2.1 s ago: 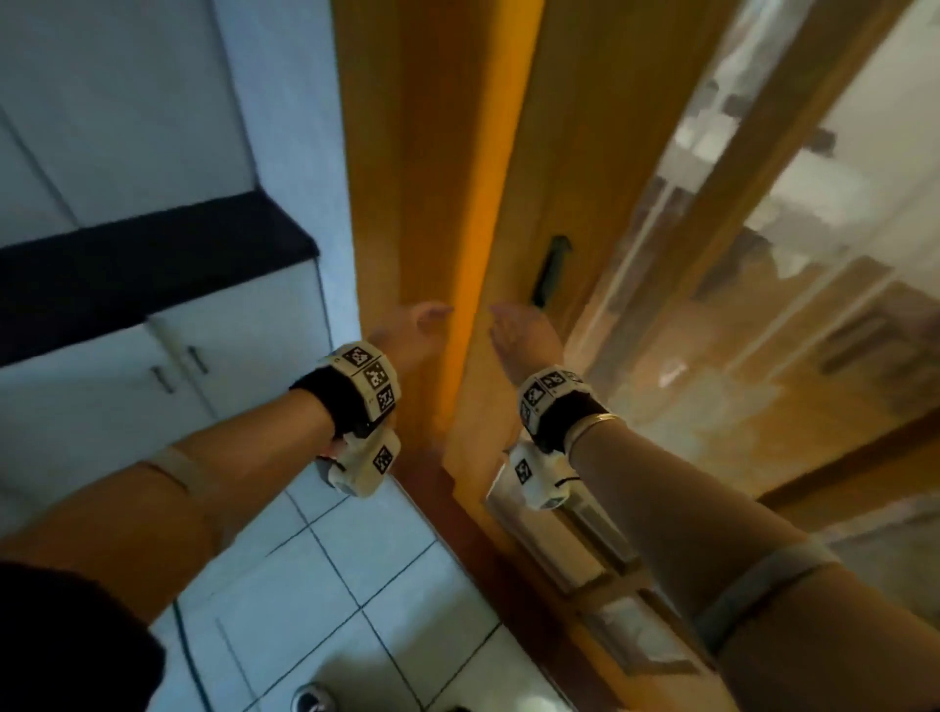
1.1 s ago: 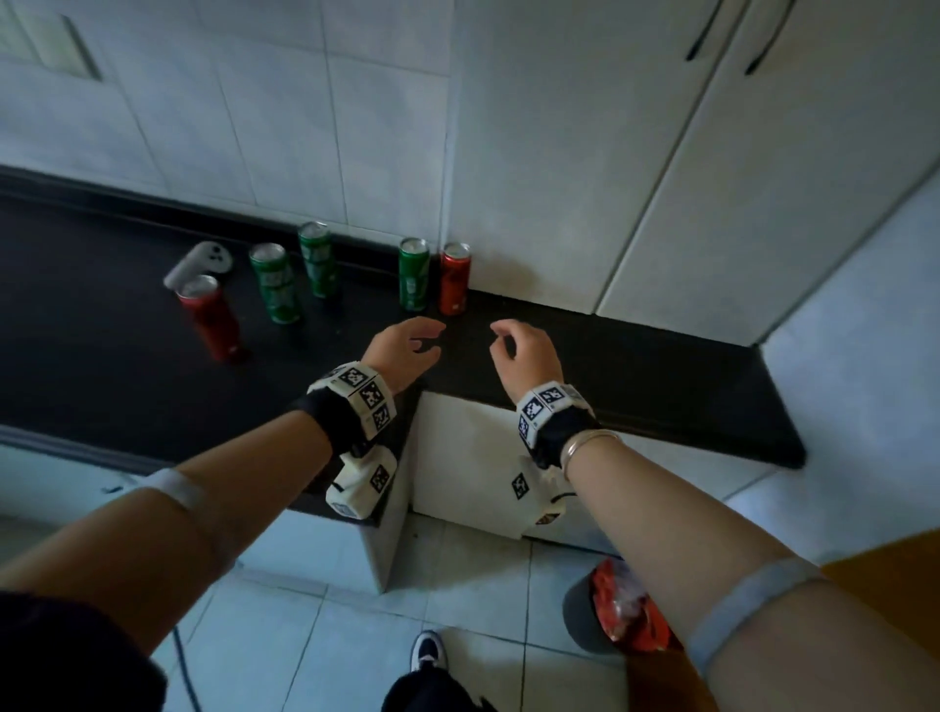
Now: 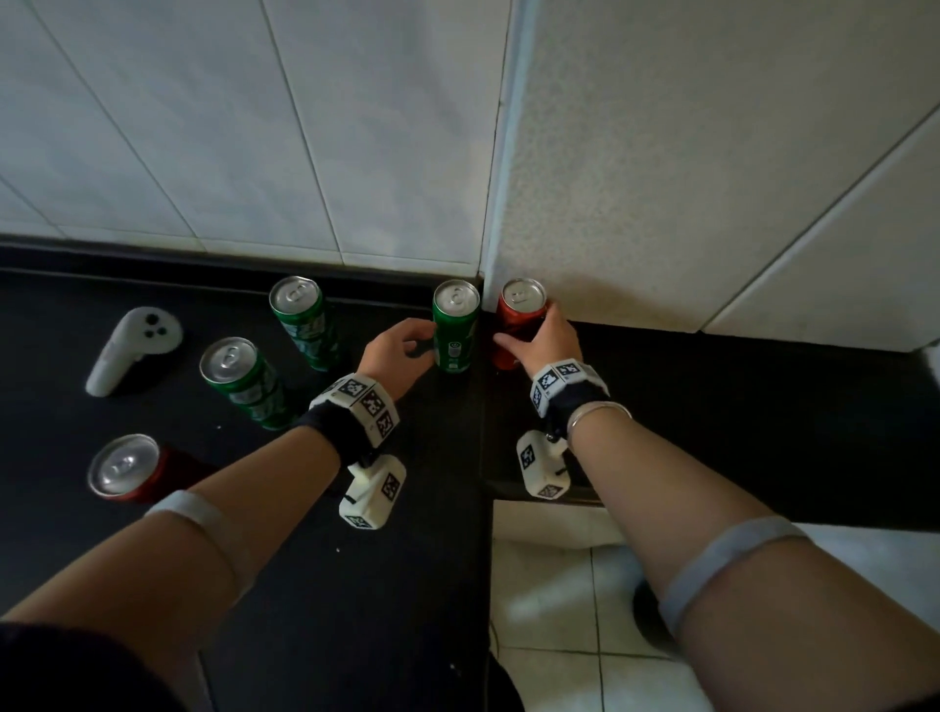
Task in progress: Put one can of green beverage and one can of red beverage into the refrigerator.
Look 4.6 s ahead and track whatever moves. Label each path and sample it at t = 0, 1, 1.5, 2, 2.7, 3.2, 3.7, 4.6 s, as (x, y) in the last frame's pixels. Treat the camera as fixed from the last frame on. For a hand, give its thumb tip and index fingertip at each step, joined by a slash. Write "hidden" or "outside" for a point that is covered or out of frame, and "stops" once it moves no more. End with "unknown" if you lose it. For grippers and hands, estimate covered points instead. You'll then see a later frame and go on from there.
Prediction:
red cola can: (517, 323) (560, 284) (555, 296) (614, 300) outside hidden hidden hidden
green soda can: (455, 326) (455, 326) (457, 324) (501, 271) (840, 535) outside hidden hidden
left hand: (433, 355)/(434, 327) (445, 353)/(425, 307) (476, 346)/(454, 304) (528, 299)/(511, 242) (862, 617)/(887, 504) outside unknown
right hand: (493, 338)/(539, 309) (525, 279)/(562, 252) (523, 295)/(559, 273) (575, 288)/(627, 258) outside unknown

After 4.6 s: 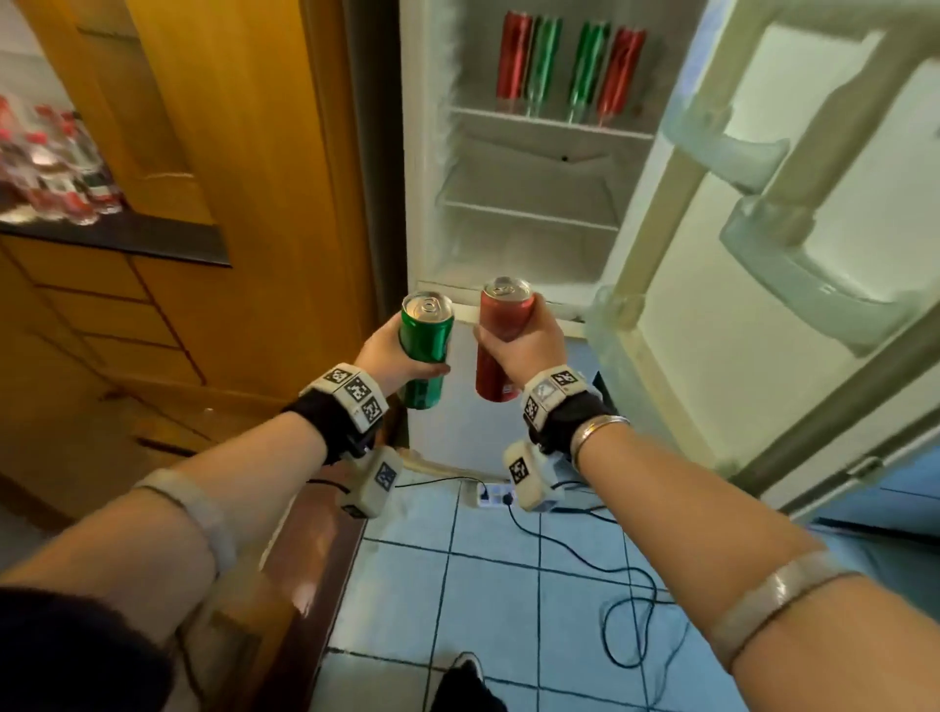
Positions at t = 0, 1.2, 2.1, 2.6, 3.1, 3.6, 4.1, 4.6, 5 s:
red cola can: (502, 339) (586, 64) (591, 66) (591, 66) (591, 66) (591, 66) (591, 66) hidden hidden
green soda can: (425, 349) (500, 161) (516, 133) (544, 53) (542, 66) (542, 68) (542, 68) (542, 68) hidden
left hand: (451, 368)/(430, 319) (511, 166)/(507, 155) (526, 138)/(524, 123) (558, 57)/(551, 42) (557, 70)/(544, 54) (532, 88)/(520, 63) (467, 156)/(457, 135) (331, 250)/(308, 228) (146, 477)/(100, 449)
right hand: (473, 329)/(504, 307) (567, 42)/(599, 39) (582, 47)/(609, 53) (598, 76)/(601, 89) (597, 86)/(596, 101) (567, 98)/(569, 112) (491, 138)/(493, 128) (335, 219)/(329, 209) (136, 419)/(125, 407)

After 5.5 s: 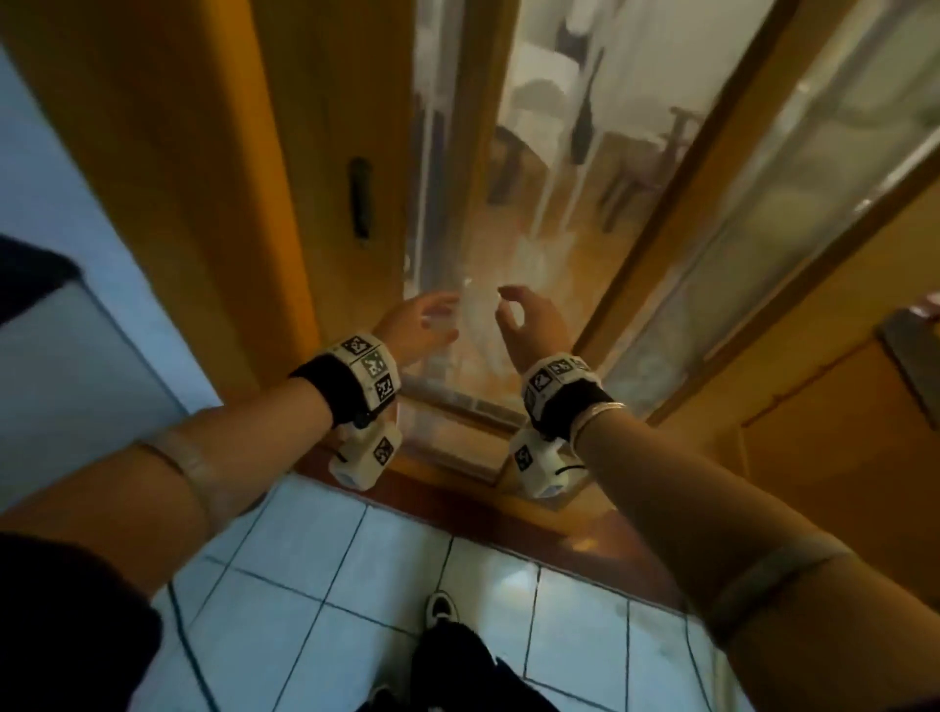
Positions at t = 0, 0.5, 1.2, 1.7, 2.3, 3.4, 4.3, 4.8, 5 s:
left hand: (458, 336)/(459, 302) (134, 301)/(117, 271) outside unknown
right hand: (497, 305)/(497, 292) (164, 252)/(164, 241) outside unknown

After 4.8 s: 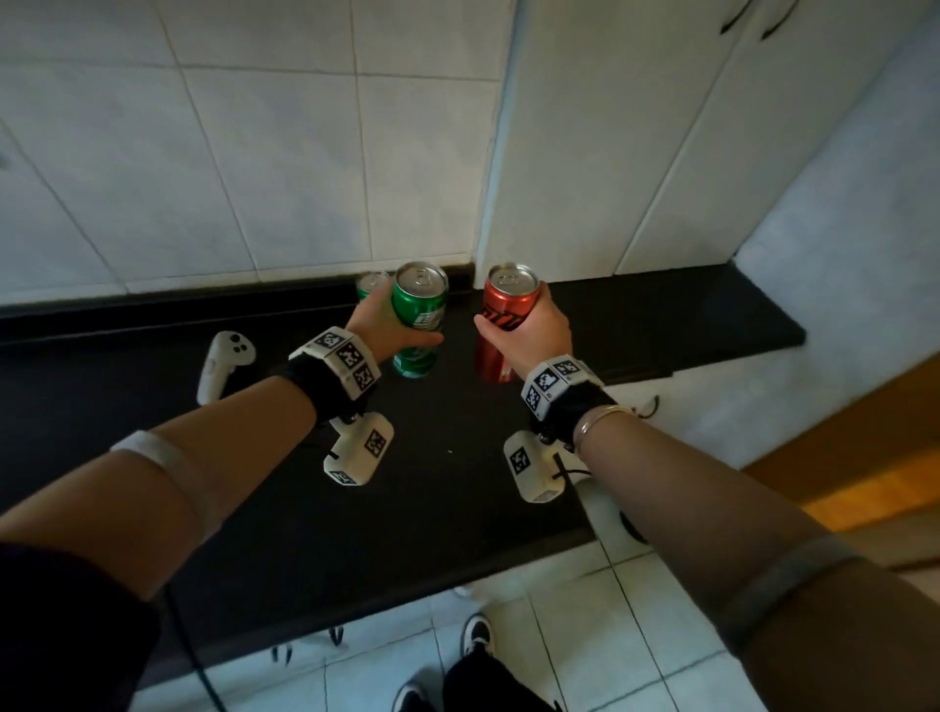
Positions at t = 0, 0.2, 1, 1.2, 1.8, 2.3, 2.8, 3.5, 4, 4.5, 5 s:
red cola can: (505, 323) (582, 359) outside outside outside hidden hidden hidden hidden hidden hidden
green soda can: (417, 320) (499, 348) outside outside outside hidden hidden hidden hidden hidden hidden
left hand: (444, 340)/(422, 291) (522, 374)/(512, 318) outside outside outside unknown
right hand: (477, 318)/(513, 288) (554, 355)/(594, 328) outside outside outside unknown

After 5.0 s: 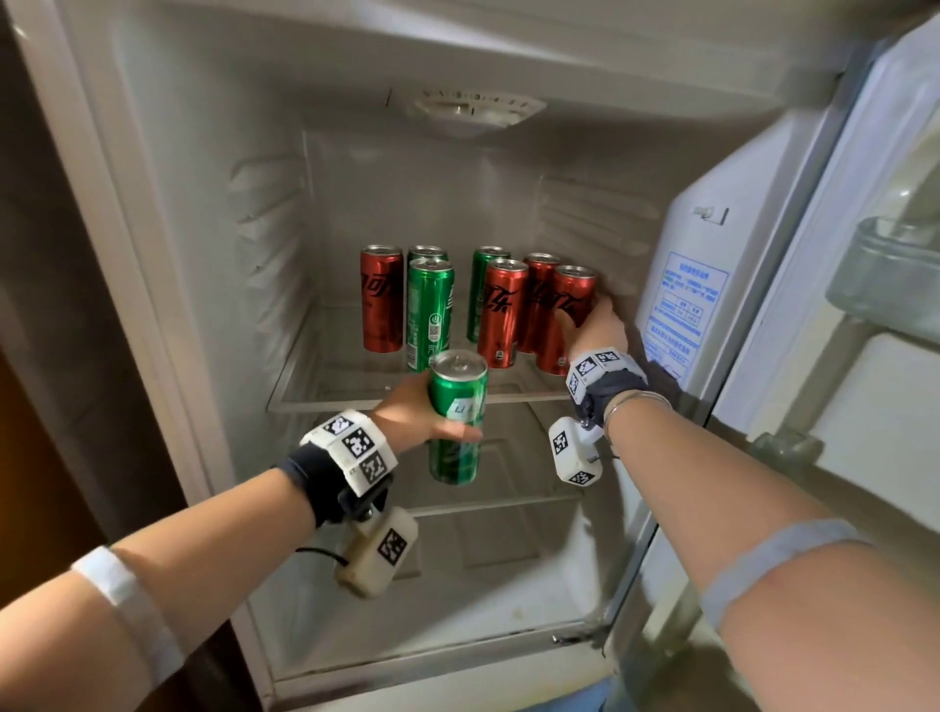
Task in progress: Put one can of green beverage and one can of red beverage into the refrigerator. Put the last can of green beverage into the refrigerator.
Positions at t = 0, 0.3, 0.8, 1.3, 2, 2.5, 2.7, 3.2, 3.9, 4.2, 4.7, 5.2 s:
green soda can: (457, 417) (468, 331) (480, 327) (479, 328) (478, 358) (478, 358) (478, 358) hidden hidden hidden hidden hidden
left hand: (481, 438)/(473, 392) (502, 345)/(483, 304) (505, 336)/(473, 299) (498, 330)/(465, 310) (425, 435)/(401, 396) outside unknown
right hand: (563, 312)/(594, 307) (570, 330)/(597, 318) (566, 346)/(575, 340) (558, 370)/(557, 361) (473, 424)/(467, 403) outside outside unknown

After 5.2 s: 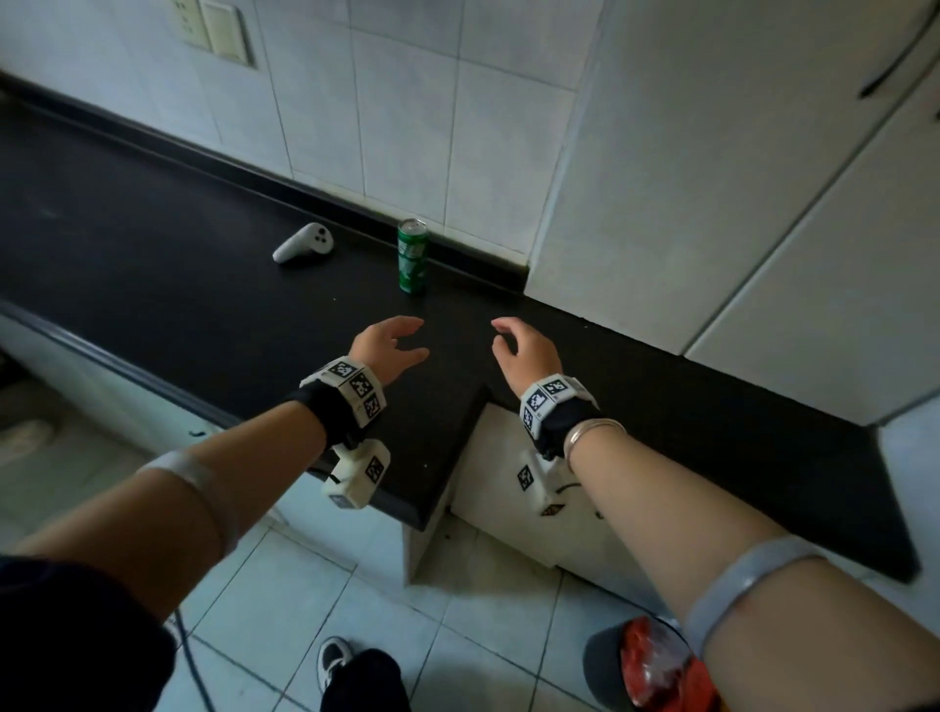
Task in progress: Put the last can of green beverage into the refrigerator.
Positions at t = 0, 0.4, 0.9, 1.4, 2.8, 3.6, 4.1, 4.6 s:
green soda can: (413, 257) (413, 257) (413, 257) (412, 254) (688, 657) hidden hidden hidden
left hand: (426, 350)/(421, 320) (356, 295)/(357, 268) (353, 267)/(354, 247) (360, 270)/(365, 253) (600, 561)/(648, 552) unknown
right hand: (496, 338)/(492, 323) (422, 281)/(426, 270) (405, 260)/(426, 247) (393, 249)/(420, 243) (655, 608)/(755, 664) unknown

